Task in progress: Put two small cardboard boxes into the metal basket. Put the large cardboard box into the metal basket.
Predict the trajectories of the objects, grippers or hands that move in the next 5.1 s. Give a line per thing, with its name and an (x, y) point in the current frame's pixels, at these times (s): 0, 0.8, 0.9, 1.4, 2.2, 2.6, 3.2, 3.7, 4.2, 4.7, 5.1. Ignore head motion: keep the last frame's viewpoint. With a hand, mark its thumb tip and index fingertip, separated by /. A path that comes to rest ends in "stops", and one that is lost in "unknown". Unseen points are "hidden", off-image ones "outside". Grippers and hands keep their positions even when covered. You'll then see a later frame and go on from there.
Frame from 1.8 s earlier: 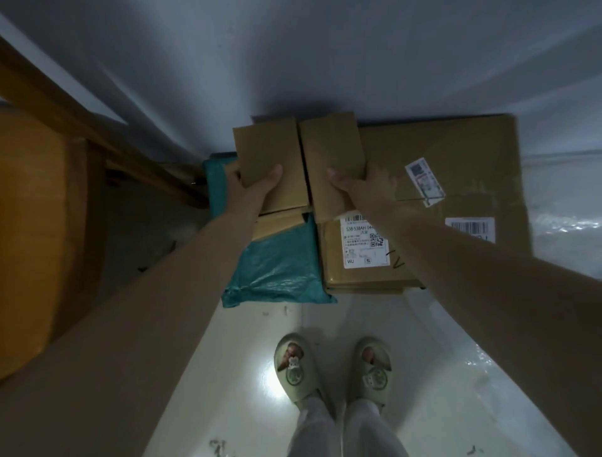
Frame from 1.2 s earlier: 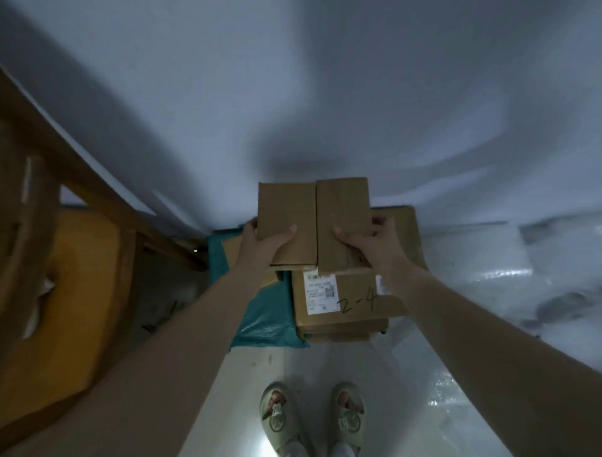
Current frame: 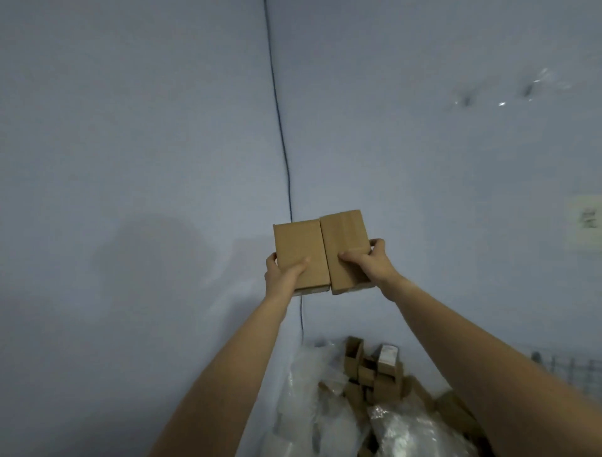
small brown cardboard box: (301, 255) outside outside outside outside outside outside outside hidden hidden hidden
small narrow taped cardboard box: (346, 251) outside outside outside outside outside outside outside hidden hidden hidden
left hand: (310, 257)/(281, 252) outside outside outside outside outside outside outside outside outside outside
right hand: (340, 250)/(363, 243) outside outside outside outside outside outside outside outside outside outside

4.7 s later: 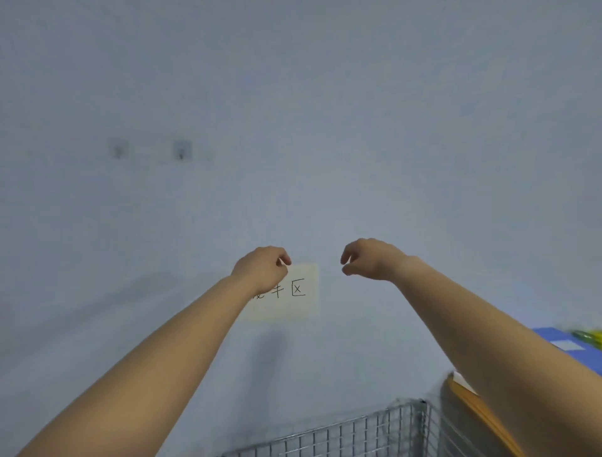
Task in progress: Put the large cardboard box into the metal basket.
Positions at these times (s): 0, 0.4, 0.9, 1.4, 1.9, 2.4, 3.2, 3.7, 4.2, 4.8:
left hand: (281, 264)/(290, 261) (116, 325)/(119, 315) unknown
right hand: (345, 268)/(342, 264) (242, 298)/(241, 291) unknown

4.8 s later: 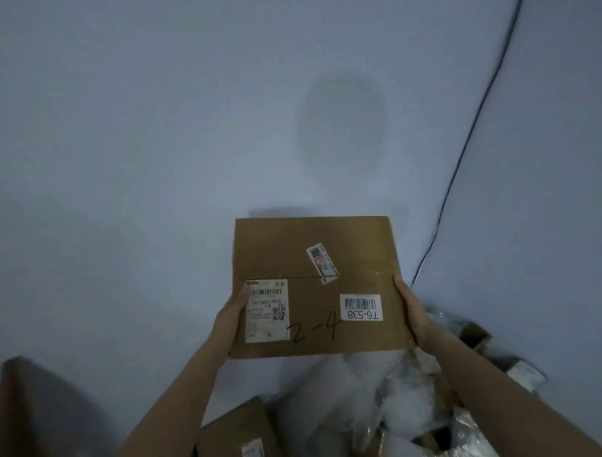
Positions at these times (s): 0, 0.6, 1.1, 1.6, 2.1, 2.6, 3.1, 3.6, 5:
large cardboard box marked 2-4: (318, 285) outside hidden hidden hidden hidden hidden hidden outside
left hand: (250, 287)/(261, 296) outside unknown

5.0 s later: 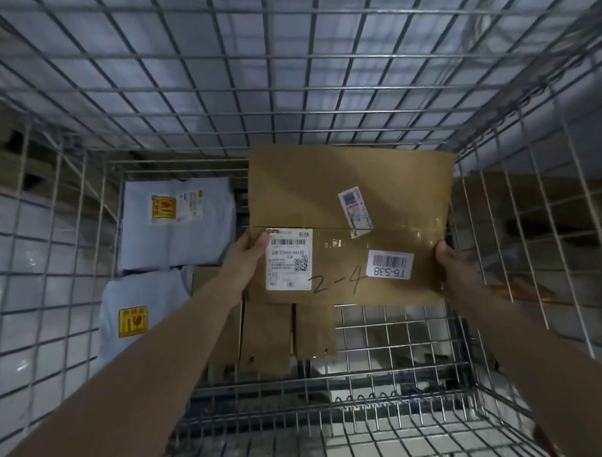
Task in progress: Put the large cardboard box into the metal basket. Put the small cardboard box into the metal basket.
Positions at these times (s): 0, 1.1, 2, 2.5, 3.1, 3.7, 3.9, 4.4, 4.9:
large cardboard box marked 2-4: (348, 226) (317, 216) (320, 201) stops
left hand: (269, 232)/(270, 230) (251, 237)/(229, 218) unknown
right hand: (438, 242)/(426, 240) (384, 235)/(396, 222) unknown

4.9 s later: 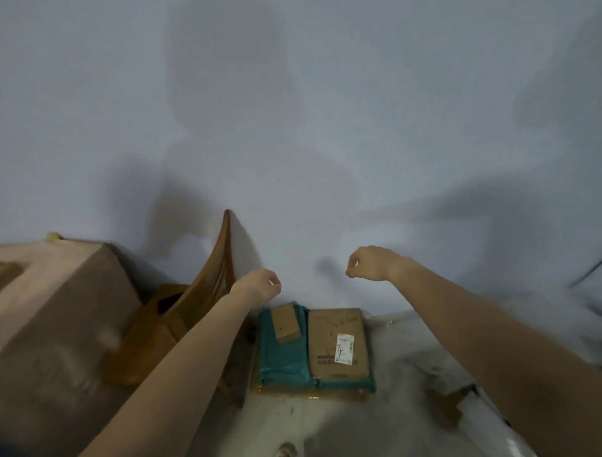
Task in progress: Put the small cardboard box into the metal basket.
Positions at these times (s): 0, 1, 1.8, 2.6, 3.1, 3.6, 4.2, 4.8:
small cardboard box with dark mark: (286, 322) (286, 322) (318, 279) (495, 205) hidden hidden hidden hidden
left hand: (278, 283)/(277, 285) (282, 324)/(272, 329) (308, 271)/(306, 276) (481, 191)/(479, 175) unknown
right hand: (347, 273)/(352, 273) (298, 320)/(306, 319) (319, 272)/(328, 284) (522, 207)/(528, 225) unknown

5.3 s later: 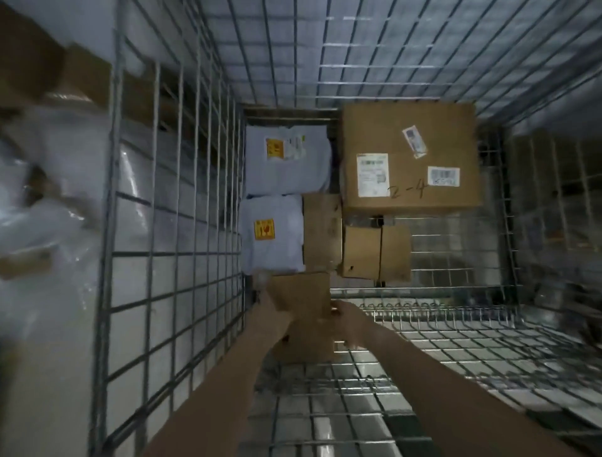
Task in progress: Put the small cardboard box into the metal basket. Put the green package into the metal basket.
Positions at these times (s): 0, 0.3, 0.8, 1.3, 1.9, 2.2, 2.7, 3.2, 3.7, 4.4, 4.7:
small cardboard box with dark mark: (301, 314) (282, 306) (267, 299) (263, 328) hidden hidden hidden hidden hidden hidden hidden
left hand: (301, 308)/(288, 301) (274, 306)/(267, 295) (264, 306)/(237, 298) (318, 161)/(329, 160) unknown
right hand: (323, 328)/(318, 322) (297, 319)/(294, 317) (283, 300)/(286, 307) (336, 169)/(329, 190) unknown

